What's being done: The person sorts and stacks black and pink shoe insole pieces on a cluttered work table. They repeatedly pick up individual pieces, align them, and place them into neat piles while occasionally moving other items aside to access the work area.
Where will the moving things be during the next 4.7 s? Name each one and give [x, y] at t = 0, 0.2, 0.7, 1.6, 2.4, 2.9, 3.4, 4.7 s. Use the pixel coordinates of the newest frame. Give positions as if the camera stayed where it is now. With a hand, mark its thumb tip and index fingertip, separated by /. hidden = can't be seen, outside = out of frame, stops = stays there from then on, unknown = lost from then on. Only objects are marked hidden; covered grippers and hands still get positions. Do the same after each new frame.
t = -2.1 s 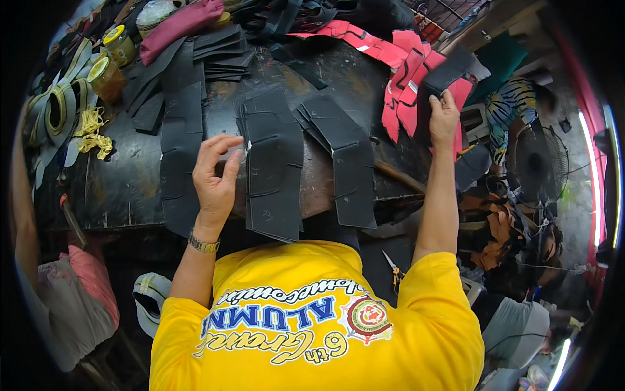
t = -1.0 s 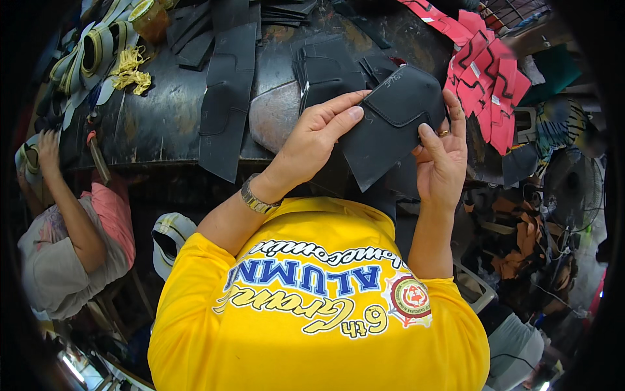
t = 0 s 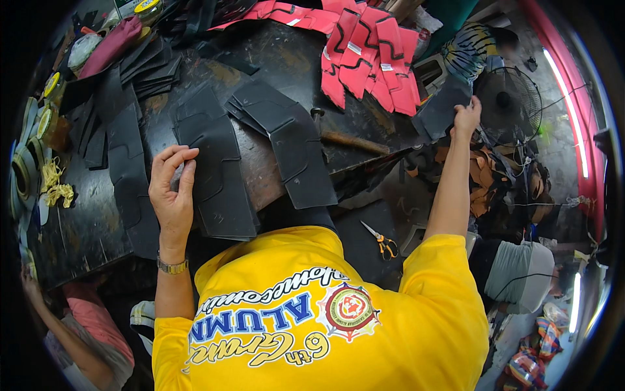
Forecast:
black and pink shoe piece: [338, 49] [338, 49] [340, 48] [323, 100] [379, 111] [372, 197] [346, 143] [185, 135]
black and pink shoe piece: hidden hidden hidden [290, 60] [302, 71] [310, 78] [310, 78] [309, 72]
left hand: [192, 164]/[195, 153] [190, 165]/[191, 156] [188, 165]/[188, 157] [295, 147]/[303, 129] [310, 73]/[294, 44] [342, 194]/[363, 159] [330, 142]/[333, 115] [199, 162]/[190, 131]
right hand: [455, 104]/[471, 95] [449, 110]/[461, 103] [326, 76]/[344, 62] [360, 105]/[355, 90] [417, 145]/[415, 126] [430, 132]/[400, 97] [374, 136]/[373, 110] [343, 104]/[330, 79]

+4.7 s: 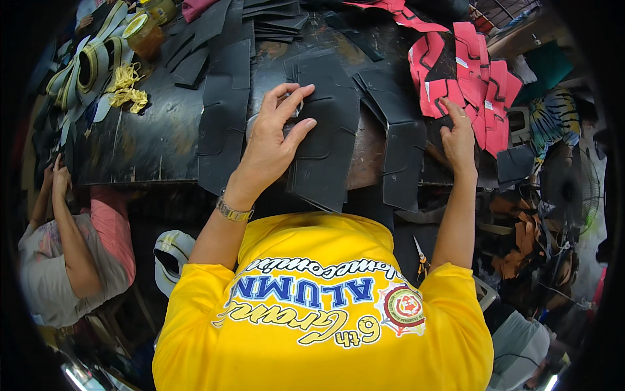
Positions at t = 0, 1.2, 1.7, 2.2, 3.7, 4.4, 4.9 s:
black and pink shoe piece: [430, 83] [370, 126] [363, 120] [343, 137] [322, 126] stops
black and pink shoe piece: hidden [418, 54] [418, 54] [418, 54] [445, 55] [375, 99] [457, 113]
left hand: [312, 121]/[314, 88] [367, 159]/[370, 119] [355, 155]/[361, 114] [323, 113]/[324, 90] [317, 128]/[312, 92] [344, 61]/[351, 46] [407, 129]/[427, 98]
right hand: [446, 124]/[443, 96] [406, 118]/[381, 121] [398, 137]/[400, 103] [362, 139]/[380, 95] [487, 62]/[479, 56] [430, 80]/[417, 72] [488, 151]/[508, 116]

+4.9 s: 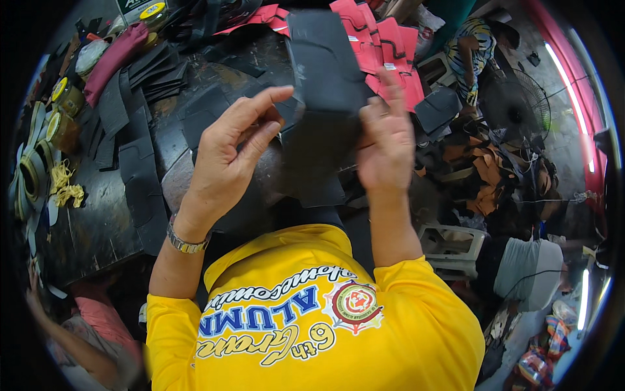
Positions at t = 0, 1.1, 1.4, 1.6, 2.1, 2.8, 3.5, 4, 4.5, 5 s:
black and pink shoe piece: [324, 93] [432, 105] stops
black and pink shoe piece: hidden [250, 18] [250, 18] [248, 25] [328, 3] [265, 77] [194, 119] [292, 130] stops
black and pink shoe piece: hidden [294, 21] [294, 21] [294, 21] [294, 21] [294, 21] [299, 26] [302, 31] [340, 48] [314, 63]
left hand: [279, 133]/[286, 94] [189, 163]/[189, 152] [191, 164]/[190, 154] [191, 164]/[191, 154] [193, 160]/[189, 144] [246, 118]/[242, 77] [176, 137]/[162, 97] [294, 147]/[273, 113] [299, 160]/[274, 121] [296, 157]/[299, 126]
right hand: [374, 113]/[385, 67] [356, 47]/[358, 22] [263, 41]/[247, 15] [263, 34]/[256, 26] outside [314, 31]/[297, 34] [307, 56]/[315, 40] [316, 61]/[310, 46] [365, 60]/[361, 45] [367, 98]/[360, 81]

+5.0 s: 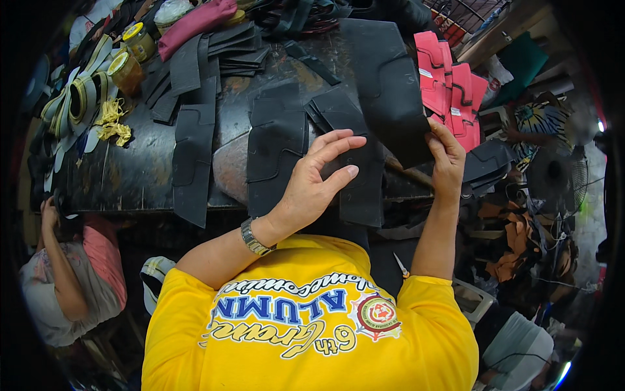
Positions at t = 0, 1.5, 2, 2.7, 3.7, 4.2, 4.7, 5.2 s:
black and pink shoe piece: [391, 90] [340, 134] [362, 151] stops
black and pink shoe piece: hidden hidden [432, 66] [421, 69] [246, 158] [214, 177] [225, 180] [313, 122]
black and pink shoe piece: hidden hidden hidden hidden [417, 80] [415, 85] [399, 73] [443, 122]
left hand: [354, 173]/[365, 145] [288, 199]/[300, 177] [216, 144]/[199, 123] [210, 142]/[201, 129] [242, 163]/[246, 125] [214, 167]/[214, 131] [214, 167]/[219, 135] [272, 138]/[267, 88]
right hand: [430, 138]/[427, 119] [343, 153]/[362, 121] [405, 104]/[419, 92] [423, 88]/[425, 82] [427, 102]/[414, 75] [415, 94]/[412, 81] [409, 87]/[410, 81] [472, 117]/[468, 110]

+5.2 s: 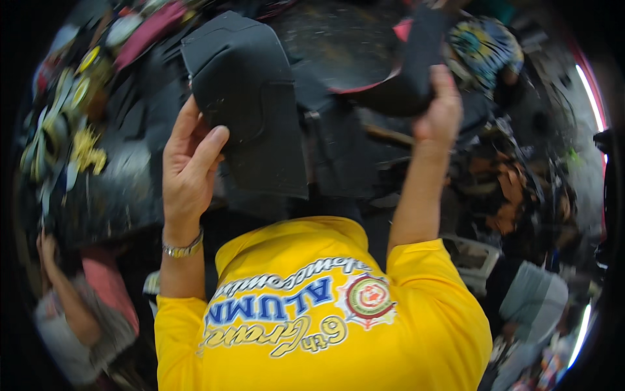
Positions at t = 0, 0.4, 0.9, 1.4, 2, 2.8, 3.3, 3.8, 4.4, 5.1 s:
black and pink shoe piece: [249, 103] [453, 92] [463, 108] stops
black and pink shoe piece: [408, 78] [405, 173] [425, 200] [429, 167] [379, 106] [169, 154] [163, 134] stops
black and pink shoe piece: hidden hidden hidden hidden hidden [417, 48] [420, 54] [340, 29] [302, 78] [287, 215]
black and pink shoe piece: hidden hidden hidden hidden hidden hidden [432, 49] [357, 74] [320, 41] [320, 41]
black and pink shoe piece: hidden hidden hidden hidden hidden hidden hidden [372, 89] [363, 56] [351, 19]
left hand: [221, 130]/[208, 83] [413, 95]/[429, 60] [451, 102]/[456, 89] [441, 120]/[433, 110] [358, 125]/[367, 97] [153, 142]/[152, 131] [188, 160]/[155, 132] [186, 156]/[154, 132] [264, 151]/[260, 96] [283, 236]/[280, 201]
right hand: [438, 68]/[433, 62] [429, 150]/[425, 133] [448, 192]/[451, 177] [451, 170]/[454, 154] [398, 137]/[416, 95] [390, 82]/[390, 65] [407, 71]/[440, 61] [351, 53]/[372, 26] [360, 109]/[321, 112] [327, 64]/[319, 54]

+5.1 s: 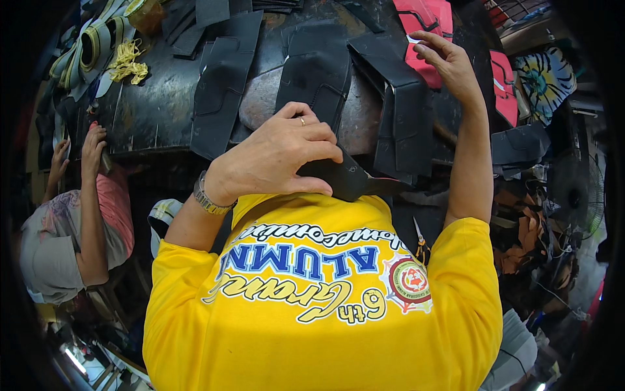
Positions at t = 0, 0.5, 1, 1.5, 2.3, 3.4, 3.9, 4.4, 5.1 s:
black and pink shoe piece: [347, 178] [370, 196] [260, 58] [244, 61] [240, 72] [211, 84] [216, 68] [216, 68] hidden
black and pink shoe piece: [420, 29] [420, 29] [420, 29] [420, 29] [420, 29] [420, 29] [420, 0] [308, 84] [245, 59]
black and pink shoe piece: [442, 20] [442, 20] [442, 20] [442, 20] [442, 20] [442, 20] [442, 20] [442, 20] [441, 39]
left hand: [331, 198]/[340, 162] [359, 218]/[366, 196] [242, 46]/[251, 20] [227, 70]/[235, 42] [231, 94]/[238, 62] [202, 103]/[209, 73] [206, 88]/[208, 62] [295, 100]/[306, 63] [229, 97]/[231, 61]
right hand: [418, 47]/[411, 35] [408, 56]/[405, 47] [420, 48]/[419, 41] [421, 47]/[431, 33] [420, 49]/[434, 36] [417, 48]/[432, 36] [435, 36]/[447, 23] [396, 55]/[394, 29] [421, 65]/[431, 36]

